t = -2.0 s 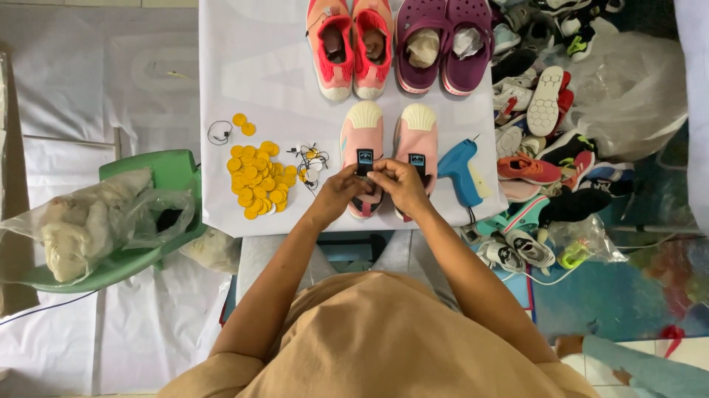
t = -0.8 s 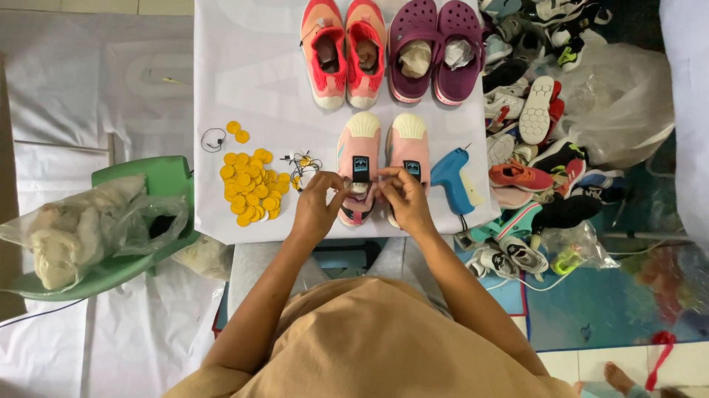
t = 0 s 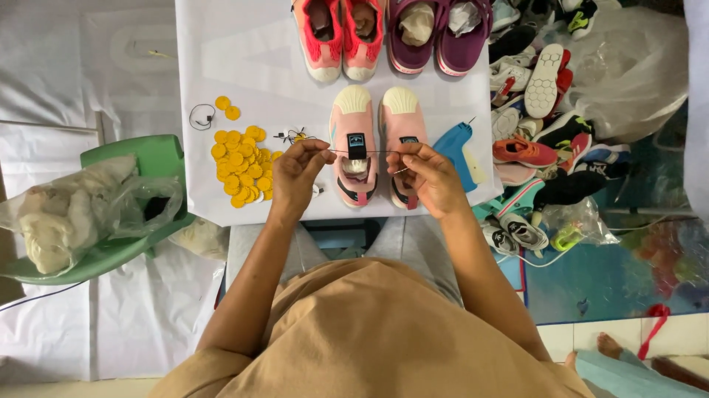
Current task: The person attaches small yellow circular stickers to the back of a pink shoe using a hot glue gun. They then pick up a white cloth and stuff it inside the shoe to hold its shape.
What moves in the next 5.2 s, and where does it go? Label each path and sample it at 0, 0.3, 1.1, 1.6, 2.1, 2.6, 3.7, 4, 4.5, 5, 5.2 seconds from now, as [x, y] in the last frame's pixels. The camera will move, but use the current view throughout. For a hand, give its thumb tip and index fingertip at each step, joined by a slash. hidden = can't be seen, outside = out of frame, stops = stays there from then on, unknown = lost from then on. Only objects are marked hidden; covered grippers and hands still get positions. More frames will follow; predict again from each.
yellow round tag with black string loop: [392, 159] [386, 164] [368, 173] [367, 178] [391, 155] [384, 162] [372, 154] [373, 155] [372, 156] stops
left hand: [327, 154]/[328, 147] [339, 163]/[345, 154] [362, 176]/[362, 173] [365, 177]/[365, 174] [349, 144]/[354, 135] [348, 161]/[354, 151] [369, 173]/[374, 168] [366, 174]/[374, 169] stops
right hand: [406, 159]/[400, 148] [400, 169]/[390, 148] [374, 186]/[374, 165] [375, 183]/[376, 173] [421, 144]/[425, 141] [407, 158]/[408, 149] [390, 168]/[388, 154] [390, 170]/[389, 160] [383, 174]/[382, 166] [378, 178]/[376, 164] [377, 181]/[375, 161]

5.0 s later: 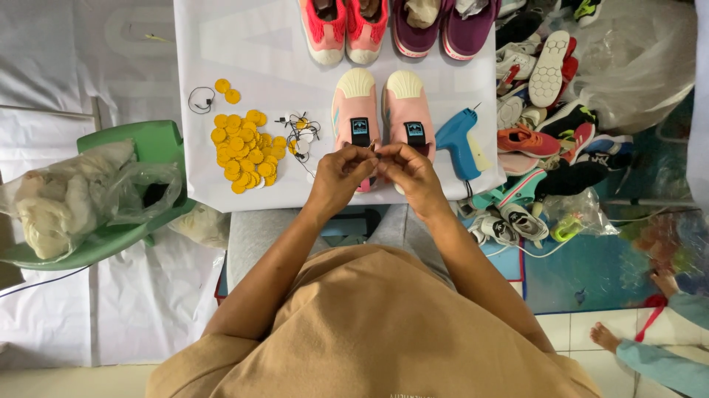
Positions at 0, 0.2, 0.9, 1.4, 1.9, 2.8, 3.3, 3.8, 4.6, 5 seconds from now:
left hand: [374, 165]/[375, 161] [373, 164]/[374, 162] [372, 166]/[374, 165] [370, 167]/[375, 159] [370, 164]/[373, 144] [375, 168]/[376, 159] [373, 164]/[377, 165] [369, 162]/[376, 159] [367, 158]/[368, 160] [372, 164]/[373, 164]

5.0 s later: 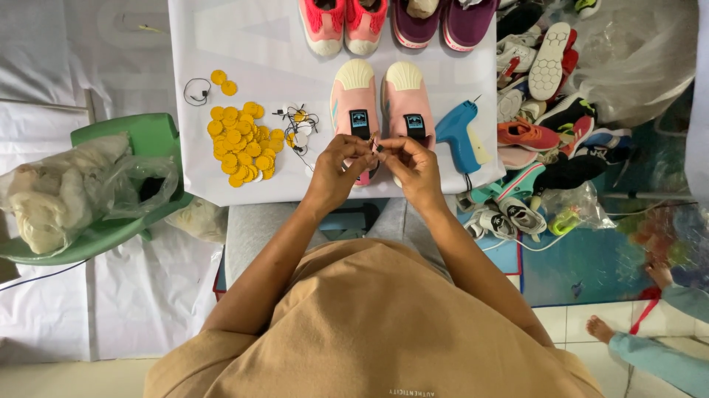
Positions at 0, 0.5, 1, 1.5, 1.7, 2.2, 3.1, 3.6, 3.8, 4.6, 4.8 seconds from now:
right hand: [379, 158]/[380, 146] [376, 159]/[378, 148] [377, 158]/[377, 147] [376, 159]/[376, 149] [375, 160]/[375, 150] [377, 162]/[374, 152] [378, 163]/[374, 157] [378, 165]/[374, 165] [379, 164]/[375, 165] [374, 169]/[373, 159] [373, 174]/[372, 160]

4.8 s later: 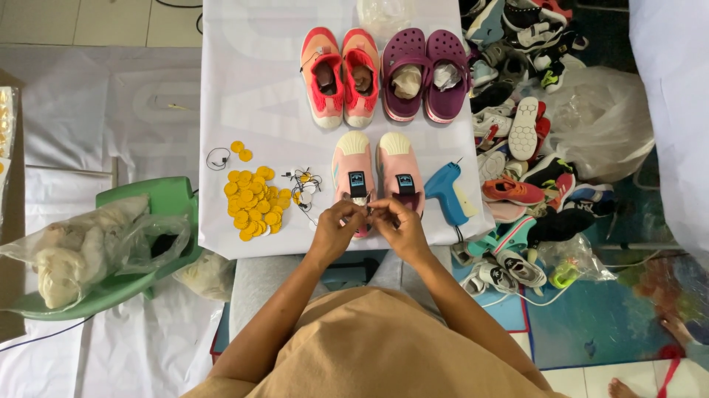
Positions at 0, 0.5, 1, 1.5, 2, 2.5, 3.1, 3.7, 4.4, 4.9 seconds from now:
left hand: [362, 217]/[366, 217] [362, 217]/[367, 218] [362, 218]/[367, 218] [362, 214]/[367, 215] [362, 210]/[368, 207] [347, 213]/[362, 207] [357, 203]/[361, 193] [364, 204]/[366, 196] [367, 208]/[367, 202] [368, 207]/[368, 203]
right hand: [369, 220]/[368, 208] [367, 220]/[367, 210] [367, 220]/[367, 212] [371, 218]/[368, 200] [382, 206]/[382, 193] [386, 204]/[385, 195] [385, 203]/[386, 188] [373, 205]/[373, 191] [373, 203]/[373, 197] [371, 203]/[372, 199]

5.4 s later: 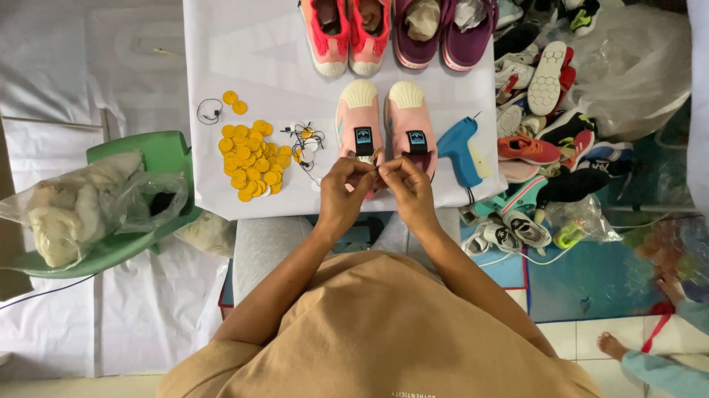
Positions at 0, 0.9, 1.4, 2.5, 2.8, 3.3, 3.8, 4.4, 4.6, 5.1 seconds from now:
yellow round tag with black string loop: [377, 155] [379, 167] [379, 170] [379, 172] [376, 172] [378, 153] [382, 153] [383, 152] [394, 139] [399, 108]
left hand: [373, 177]/[374, 169] [375, 185]/[375, 183] [371, 187]/[377, 187] [368, 188]/[372, 190] [371, 186]/[374, 188] [333, 106]/[334, 99] [353, 161]/[352, 137] [369, 171]/[369, 141] stops
right hand: [378, 170]/[376, 170] [372, 175]/[375, 190] [378, 185]/[374, 179] [377, 192]/[368, 181] [377, 190]/[368, 174] [388, 179]/[397, 150] [385, 155]/[388, 140] [381, 157]/[387, 140] [391, 149]/[392, 129] [398, 116]/[394, 97]

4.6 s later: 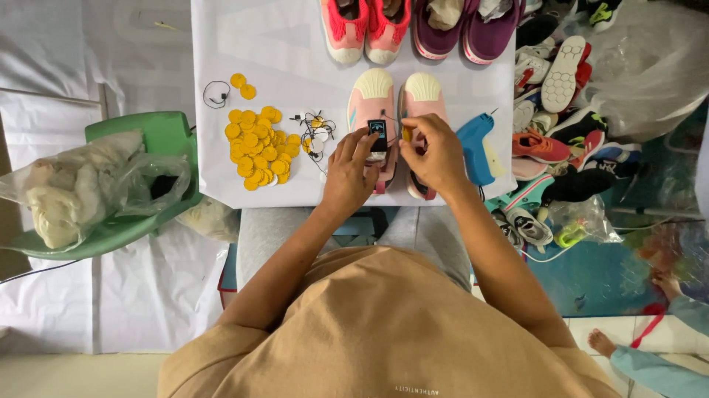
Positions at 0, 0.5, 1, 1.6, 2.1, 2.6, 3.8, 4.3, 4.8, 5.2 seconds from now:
yellow round tag with black string loop: [405, 134] [412, 101] [399, 151] [399, 151] [401, 137] [403, 126] [385, 120] stops
left hand: [377, 166]/[378, 135] [376, 165]/[378, 135] [375, 181]/[371, 160] [379, 197]/[370, 178] [380, 202]/[367, 183] [381, 201]/[367, 181] [380, 200]/[366, 181] [349, 134]/[346, 124] [380, 122]/[372, 121] [375, 123]/[373, 125]
right hand: [401, 145]/[403, 124] [410, 110]/[407, 90] [390, 163]/[392, 138] [385, 184]/[381, 173] [399, 149]/[397, 125] [406, 129]/[408, 126] [400, 142]/[392, 118] [401, 141]/[396, 116] [399, 145]/[391, 121] [399, 146]/[390, 123]

